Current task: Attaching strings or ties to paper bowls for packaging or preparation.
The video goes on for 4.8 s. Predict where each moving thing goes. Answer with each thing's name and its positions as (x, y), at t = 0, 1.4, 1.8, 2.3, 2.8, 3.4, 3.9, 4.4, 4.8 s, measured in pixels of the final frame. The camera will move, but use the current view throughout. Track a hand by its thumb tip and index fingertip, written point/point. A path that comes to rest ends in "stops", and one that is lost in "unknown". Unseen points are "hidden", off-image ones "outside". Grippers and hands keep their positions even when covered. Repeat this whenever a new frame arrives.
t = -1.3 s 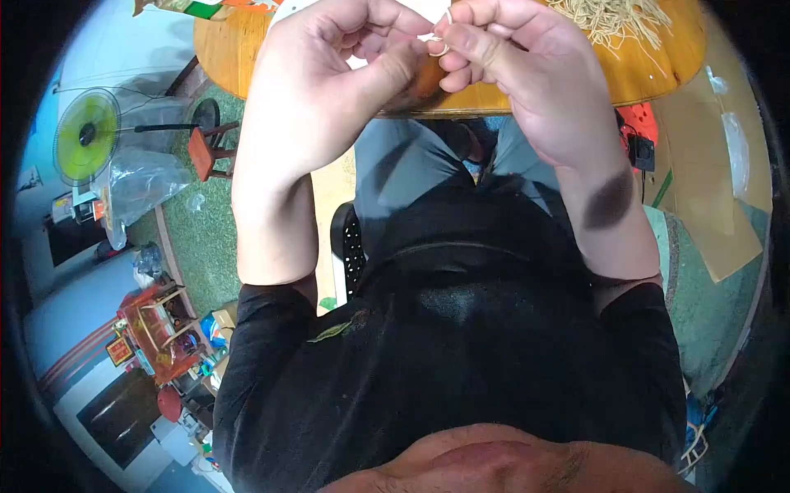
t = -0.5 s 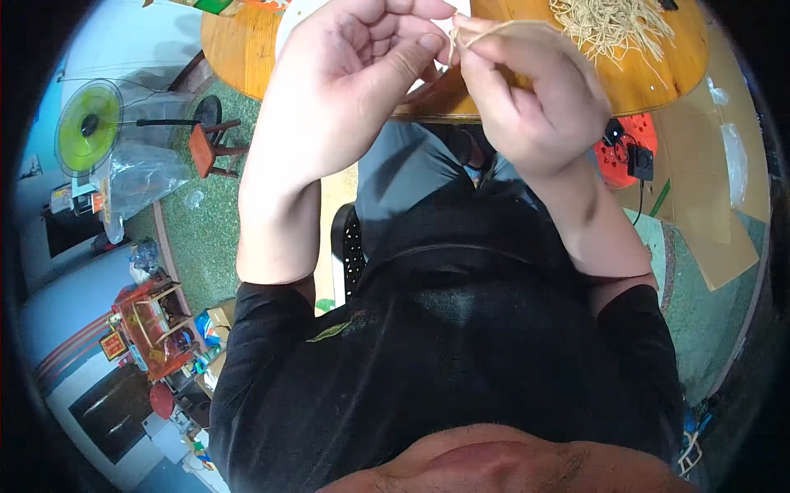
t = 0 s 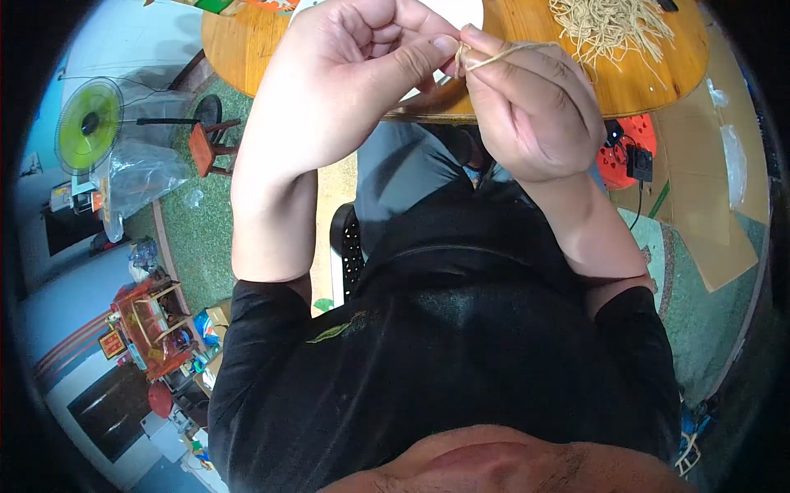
orange paper bowl with white interior: (393, 43) (385, 16) (377, 18) (377, 18) (377, 18) (377, 18) (377, 18) (397, 47) (405, 61)
beige twine string: (496, 55) (458, 90) (444, 100) (474, 46) (529, 19) (546, 24) (485, 47) (478, 54) (481, 54)
left hand: (448, 78)/(458, 76) (448, 73)/(437, 60) (327, 64)/(334, 56) (237, 79)/(191, 77) (353, 85)/(366, 68) (448, 70)/(462, 42) (435, 87)/(448, 79) (412, 20)/(415, 7) (422, 43)/(428, 30)
right hand: (468, 61)/(473, 55) (491, 114)/(489, 81) (564, 156)/(561, 145) (624, 110)/(554, 89) outside (629, 104)/(607, 56) (468, 99)/(470, 75) (467, 65)/(470, 54) (454, 61)/(456, 51)

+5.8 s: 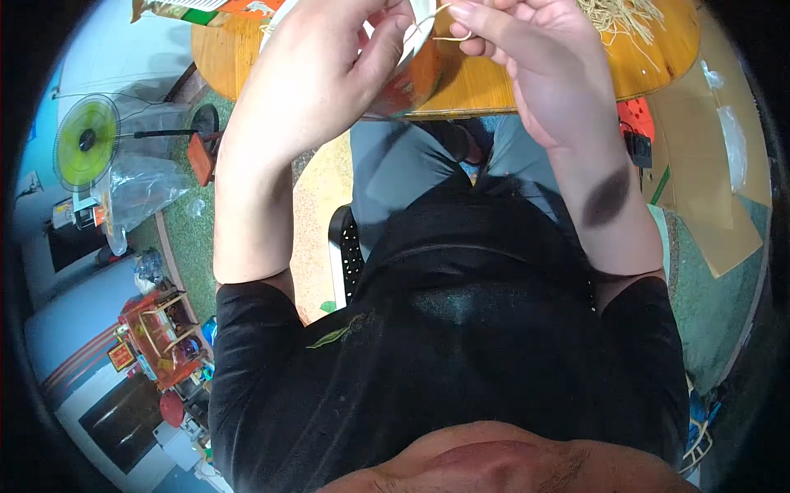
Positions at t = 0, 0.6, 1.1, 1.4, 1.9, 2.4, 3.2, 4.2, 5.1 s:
orange paper bowl with white interior: (405, 68) (410, 66) (400, 73) (404, 79) (413, 71) (409, 70) (374, 87) (394, 70) (407, 81)
beige twine string: (441, 15) (423, 24) (438, 42) (442, 39) (448, 30) (436, 28) (432, 45) (444, 54) (455, 37)
left hand: outside (406, 23)/(399, 16) (410, 50)/(421, 27) (450, 42)/(437, 31) (414, 43)/(437, 18) (413, 38)/(418, 26) (433, 34)/(445, 37) (410, 32)/(403, 30) outside
right hand: (473, 4)/(495, 3) (433, 30)/(446, 16) (446, 24)/(478, 17) (451, 19)/(482, 12) (474, 25)/(476, 6) (449, 35)/(474, 16) (448, 59)/(439, 41) (473, 69)/(461, 53) (469, 33)/(457, 44)

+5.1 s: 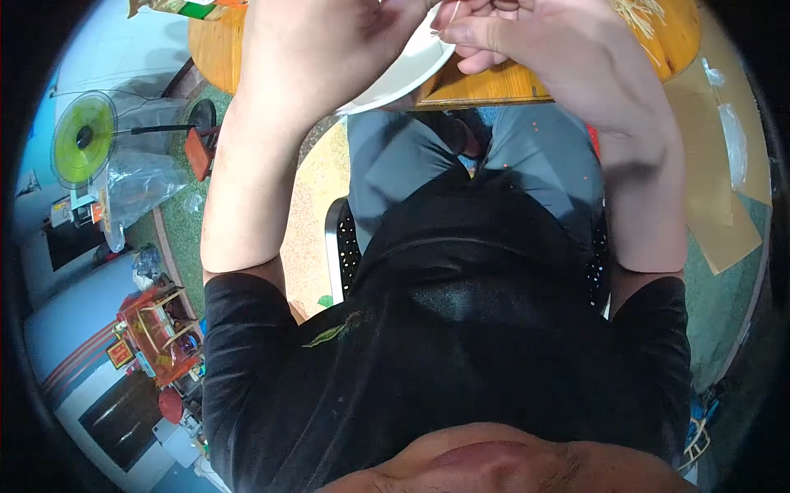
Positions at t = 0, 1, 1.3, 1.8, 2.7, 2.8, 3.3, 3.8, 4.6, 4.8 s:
orange paper bowl with white interior: (401, 68) (389, 95) (398, 95) (387, 53) (391, 78) (399, 72) (378, 31) (473, 0) outside outside
beige twine string: (449, 22) (446, 28) (447, 29) (435, 29) (464, 54) (474, 50) (507, 40) (429, 10) outside outside
left hand: outside (429, 40)/(421, 39) (431, 38)/(422, 41) (450, 42)/(452, 38) (447, 43)/(458, 40) (430, 47)/(439, 33) (479, 118)/(481, 29) (395, 16)/outside unknown
right hand: (463, 19)/(452, 30) (465, 23)/(451, 28) (472, 36)/(451, 29) (468, 46)/(475, 16) (490, 52)/(494, 41) (503, 47)/(511, 39) (526, 33)/(531, 22) (560, 138)/(591, 2) unknown

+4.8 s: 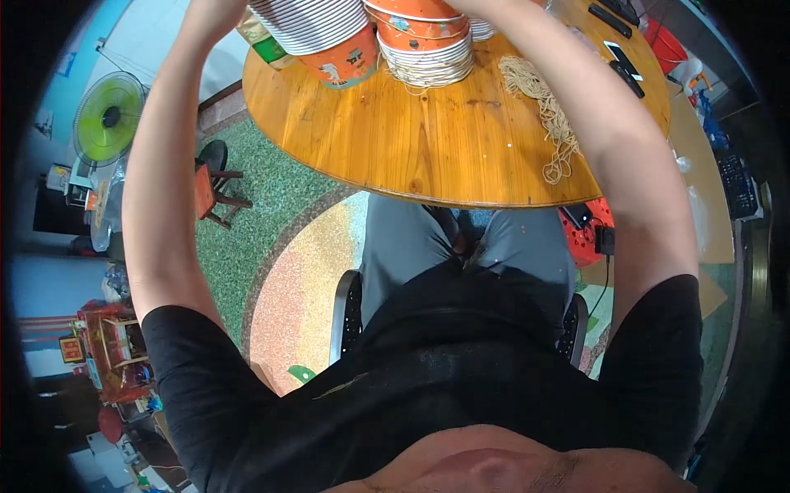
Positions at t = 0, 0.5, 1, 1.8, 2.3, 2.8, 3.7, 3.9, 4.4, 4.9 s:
orange paper bowl with white interior: (417, 10) (422, 26) (419, 21) hidden hidden hidden hidden hidden hidden hidden
orange paper bowl with white interior: hidden hidden hidden (441, 119) (432, 123) (432, 123) (432, 123) (432, 123) (442, 132) (442, 143)
beige twine string: hidden hidden hidden hidden (555, 166) (571, 193) (535, 186) (536, 188) (492, 168) (477, 155)
right hand: outside (415, 13)/outside (467, 26)/outside (496, 184)/(516, 141) (563, 173)/(567, 164) (561, 216)/(557, 212) (492, 234)/(494, 219) (484, 237)/(488, 231) (496, 179)/(499, 176) (482, 160)/(477, 155)

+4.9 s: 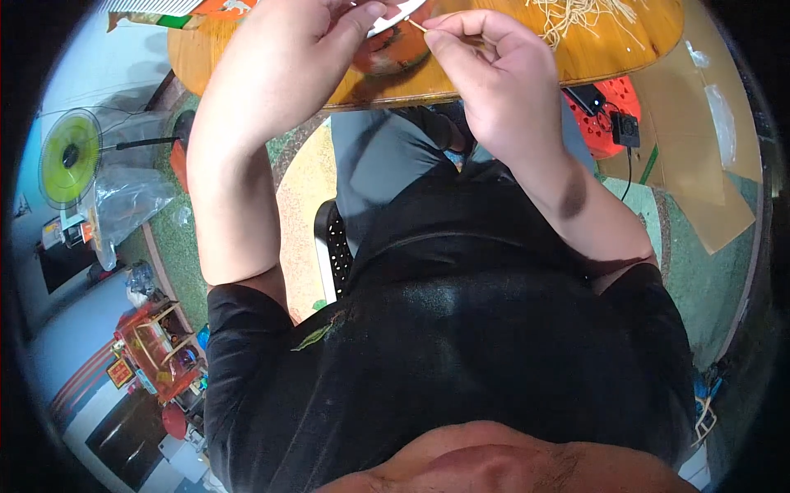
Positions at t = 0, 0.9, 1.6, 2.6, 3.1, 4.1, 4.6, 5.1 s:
orange paper bowl with white interior: (385, 31) (378, 42) (379, 35) (385, 17) (386, 17) (397, 30) (402, 25) (405, 27)
beige twine string: (426, 32) (439, 41) (446, 46) (413, 28) (428, 38) (418, 14) (417, 15) (466, 28)
left hand: (390, 13)/(408, 14) (395, 15)/(399, 20) (391, 8)/(380, 20) outside (390, 3)/(389, 5) outside (416, 11)/(415, 13) (414, 2)/outside
right hand: (434, 36)/(429, 33) (417, 39)/(417, 39) (425, 45)/(428, 39) (416, 41)/(427, 33) (471, 43)/(471, 25) outside outside (482, 31)/(481, 31)

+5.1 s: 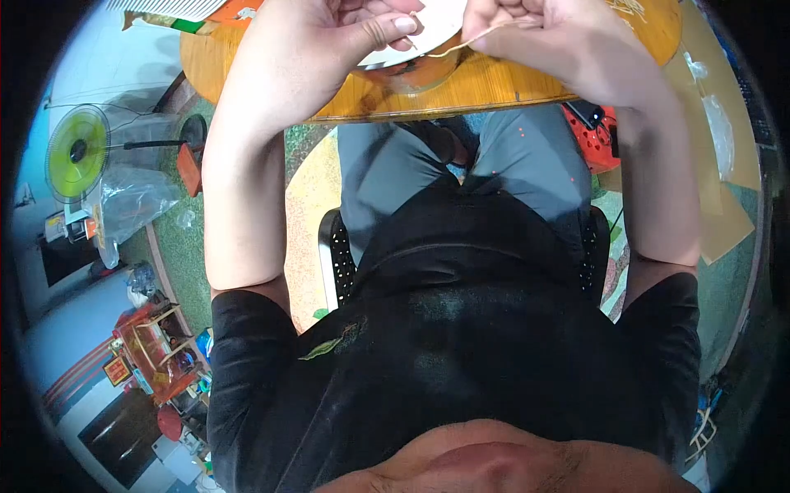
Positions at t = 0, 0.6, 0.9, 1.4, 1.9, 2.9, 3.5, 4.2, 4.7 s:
orange paper bowl with white interior: (407, 42) (417, 50) (421, 51) (422, 57) (410, 67) (422, 61) (441, 49) (433, 46) (435, 46)
beige twine string: (463, 44) (436, 37) (439, 35) (437, 32) (455, 42) (466, 32) (456, 41) (453, 39) (444, 71)
left hand: (414, 20)/(414, 12) (424, 25)/(422, 15) (431, 32)/(420, 12) (448, 39)/outside (446, 37)/outside (479, 62)/(461, 45) (449, 49)/(424, 38) (463, 48)/(456, 20) (459, 25)/(458, 19)
right hand: (477, 47)/(477, 47) (454, 12)/(457, 16) (459, 7)/outside (466, 3)/outside (457, 64)/(478, 46) (479, 42)/(460, 46) (487, 30)/(494, 33) (488, 25)/(480, 22) (457, 69)/(456, 55)

